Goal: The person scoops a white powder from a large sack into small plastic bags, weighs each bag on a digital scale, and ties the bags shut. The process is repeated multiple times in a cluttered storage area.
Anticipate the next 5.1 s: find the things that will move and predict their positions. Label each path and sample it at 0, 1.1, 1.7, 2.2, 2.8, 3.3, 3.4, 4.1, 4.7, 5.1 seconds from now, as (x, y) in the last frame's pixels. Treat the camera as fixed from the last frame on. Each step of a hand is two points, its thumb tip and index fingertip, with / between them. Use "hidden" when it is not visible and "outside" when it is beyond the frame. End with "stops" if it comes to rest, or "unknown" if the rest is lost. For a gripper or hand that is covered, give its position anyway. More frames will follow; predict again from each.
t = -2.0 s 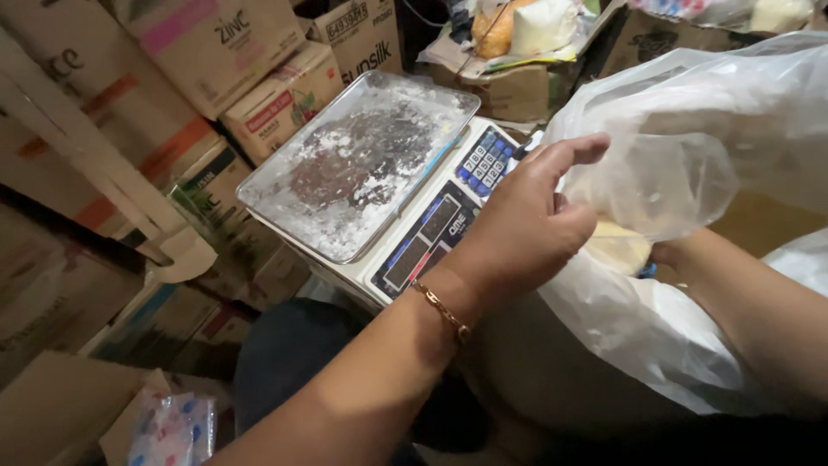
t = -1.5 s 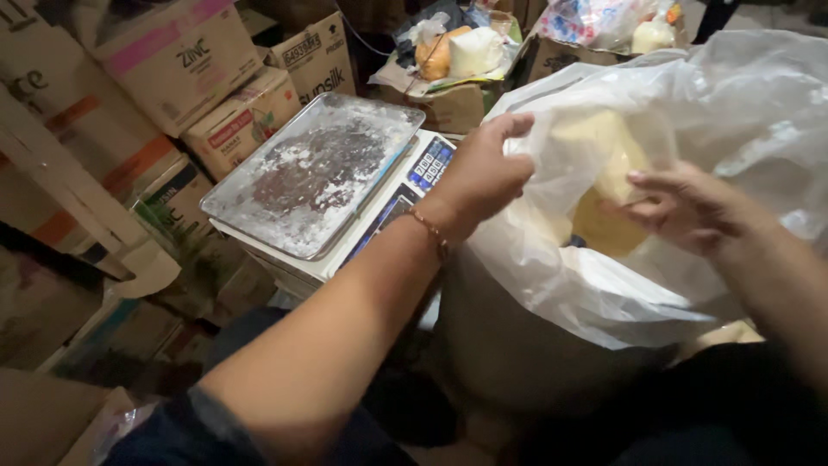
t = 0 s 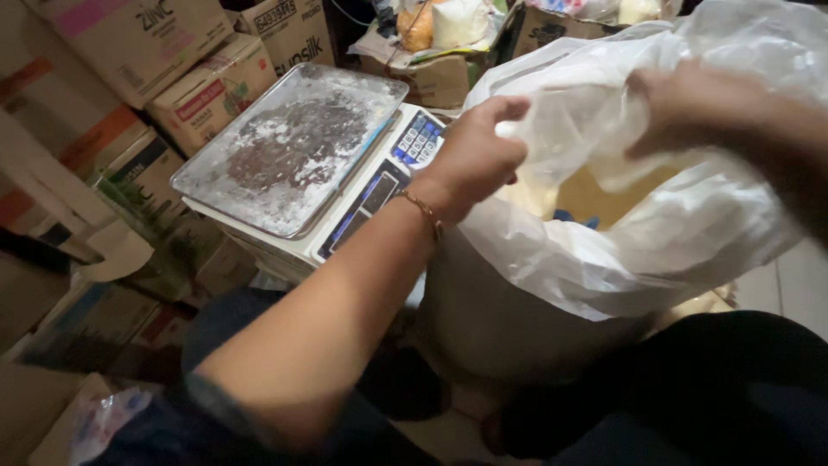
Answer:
small clear plastic bag of pale powder: (559, 149) (541, 138) (592, 126) (614, 91) (580, 106) (567, 133) (568, 140) (581, 135) (641, 64) (619, 94)
left hand: (518, 147)/(530, 102) (504, 132)/(517, 90) (541, 105)/(549, 74) (544, 98)/(553, 71) (551, 97)/(560, 73) (535, 106)/(548, 77) (540, 107)/(553, 79) (526, 132)/(528, 113) (554, 140)/(593, 163) (552, 42)/(614, 56)
right hand: (637, 156)/(640, 93) (529, 147)/(513, 156) (663, 135)/(649, 132) (704, 72)/(704, 47) (670, 56)/(709, 19) (637, 152)/(644, 66) (611, 158)/(617, 73) (642, 11)/(646, 41) outside outside

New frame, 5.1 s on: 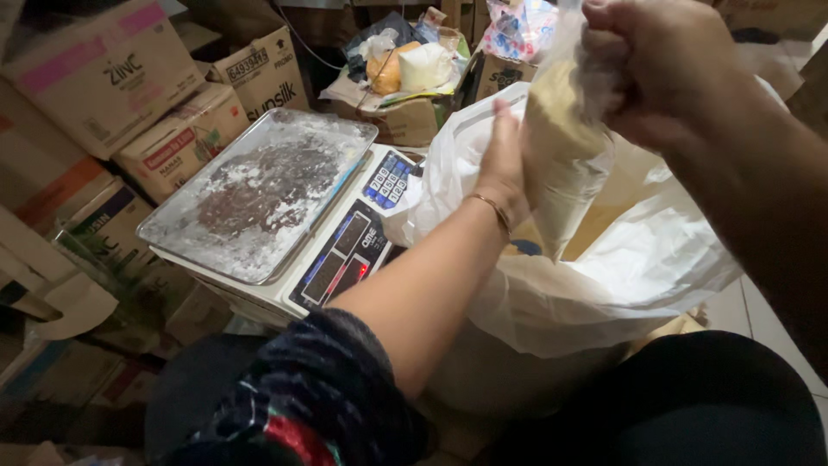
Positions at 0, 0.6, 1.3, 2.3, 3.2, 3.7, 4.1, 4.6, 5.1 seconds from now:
small clear plastic bag of pale powder: (563, 149) (571, 124) (610, 102) (586, 126) (451, 108) (210, 152) (218, 177) (245, 177) (276, 183)
left hand: (502, 100)/(560, 111) (497, 131)/(554, 132) (551, 187)/(558, 204) (520, 186)/(558, 213) (373, 169)/(445, 188) (124, 161)/(178, 178) (170, 166)/(138, 163) (235, 226)/(197, 155) (265, 212)/(220, 162)
right hand: (594, 3)/(611, 22) outside outside/(647, 11) (667, 3)/(659, 27) outside/(464, 21) (214, 52)/(223, 71) (229, 102)/(230, 123) (273, 122)/(288, 152) (361, 126)/(363, 166)

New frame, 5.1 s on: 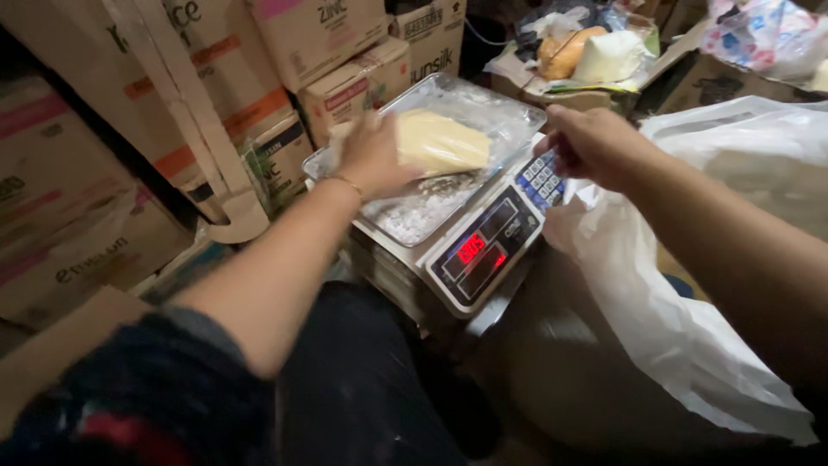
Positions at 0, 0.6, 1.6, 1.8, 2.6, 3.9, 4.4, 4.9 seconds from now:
small clear plastic bag of pale powder: (433, 142) (407, 143) stops
blue plastic scoop: (678, 285) (678, 285) (681, 283) (689, 277) (691, 252) (541, 117) (503, 109) (733, 111)
left hand: (426, 169)/(398, 110) (712, 132)/(766, 153) (623, 284)/(608, 235) (629, 302)/(621, 253) (612, 291)/(615, 242) (475, 218)/(461, 172) (428, 205)/(410, 165) (553, 260)/(551, 216)
right hand: (555, 104)/(541, 148) (750, 202)/(718, 167) (702, 302)/(710, 305) (706, 296)/(714, 288) (724, 263)/(717, 276) (584, 111)/(579, 134) (536, 100)/(547, 108) (808, 142)/(778, 168)

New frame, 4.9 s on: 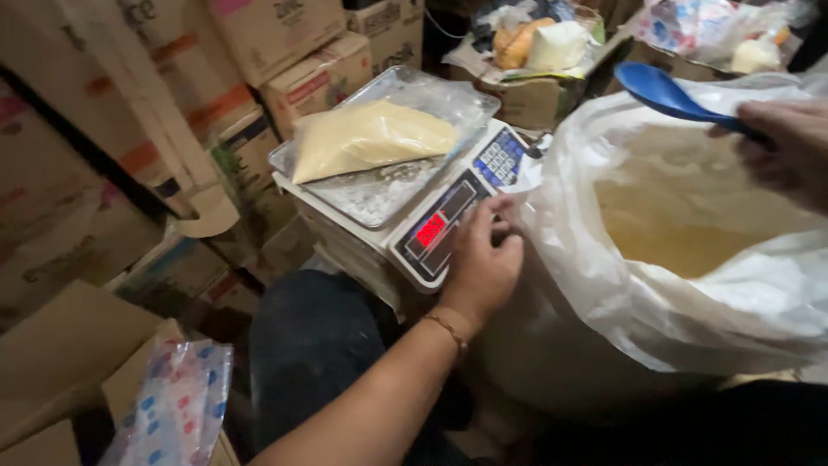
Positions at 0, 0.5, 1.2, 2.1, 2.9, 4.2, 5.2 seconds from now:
blue plastic scoop: (666, 96) (633, 239) (656, 202) (528, 106) (523, 101) (730, 172) (481, 128)
left hand: (513, 238)/(509, 198) (598, 293)/(600, 254) (589, 297)/(590, 257) (509, 252)/(513, 211) (516, 262)/(519, 223) (546, 278)/(552, 241) (514, 270)/(514, 232)
right hand: (736, 122)/(713, 146) (660, 241)/(666, 248) (706, 230)/(692, 242) (581, 102)/(577, 131) (579, 92)/(573, 115) (699, 194)/(694, 197) (520, 135)/(514, 145)

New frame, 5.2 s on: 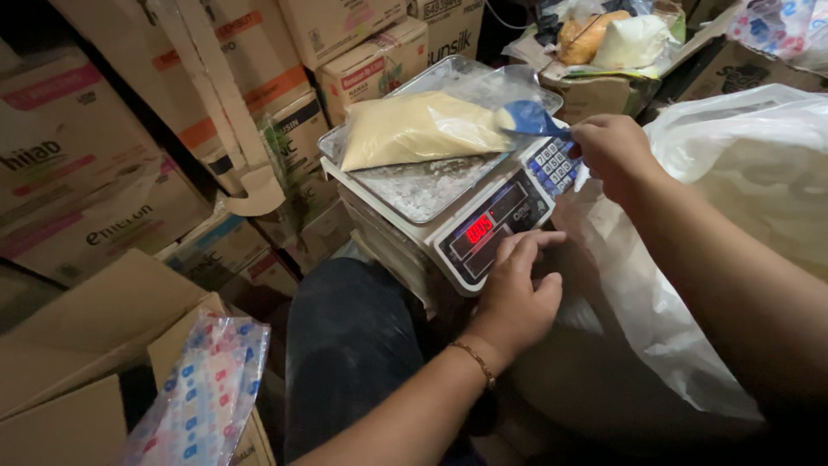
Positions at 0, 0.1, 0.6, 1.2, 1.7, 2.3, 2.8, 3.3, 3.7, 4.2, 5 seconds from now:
small clear plastic bag of pale powder: (427, 128) (427, 128) (427, 128) (427, 128) (427, 128) (473, 131) (473, 132) (424, 118) (388, 72) (545, 93) (712, 189)
blue plastic scoop: (530, 120) (536, 118) (739, 111) (746, 230) (703, 279) stops
left hand: (554, 277)/(558, 236) (555, 278)/(561, 236) (584, 284)/(592, 242) (607, 302)/(620, 260) (545, 198)/(564, 165) (558, 65)/(544, 68) (515, 87)/(504, 89) (462, 30)/(454, 34) outside outside (752, 38)/(737, 74)
right hand: (573, 131)/(564, 141) (584, 133)/(572, 142) (819, 158)/(797, 166) (777, 278)/(787, 262) (675, 182)/(669, 164) (522, 140)/(524, 120) (502, 128)/(508, 140) (482, 100)/(489, 115) (475, 24)/(478, 38) (641, 13)/(642, 25) outside

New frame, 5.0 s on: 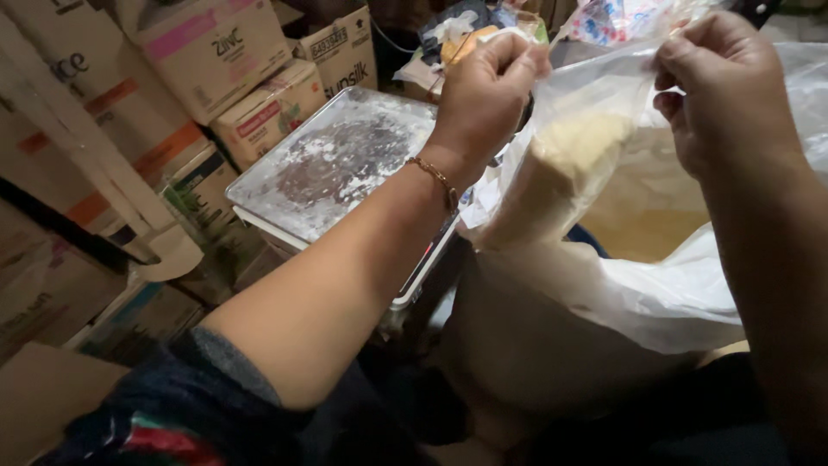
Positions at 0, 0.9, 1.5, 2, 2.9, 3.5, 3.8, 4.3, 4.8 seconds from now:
small clear plastic bag of pale powder: (563, 162) (560, 171) (551, 176) (542, 185) (526, 219) (539, 255) (532, 257) (612, 251) (564, 195)
left hand: (547, 37)/(549, 66) (595, 99)/(561, 48) (580, 52)/(575, 60) (572, 101)/(548, 57) (550, 149)/(552, 151) (541, 147)/(545, 129) (540, 113)/(547, 134) (708, 100)/(734, 52) (550, 188)/(563, 190)
right hand: (672, 40)/(680, 45) (669, 17)/(671, 22) (595, 117)/(578, 98) (569, 95)/(573, 99) (568, 109)/(571, 113) (562, 144)/(534, 159) (567, 148)/(536, 136) (626, 197)/(625, 170) (527, 214)/(531, 187)

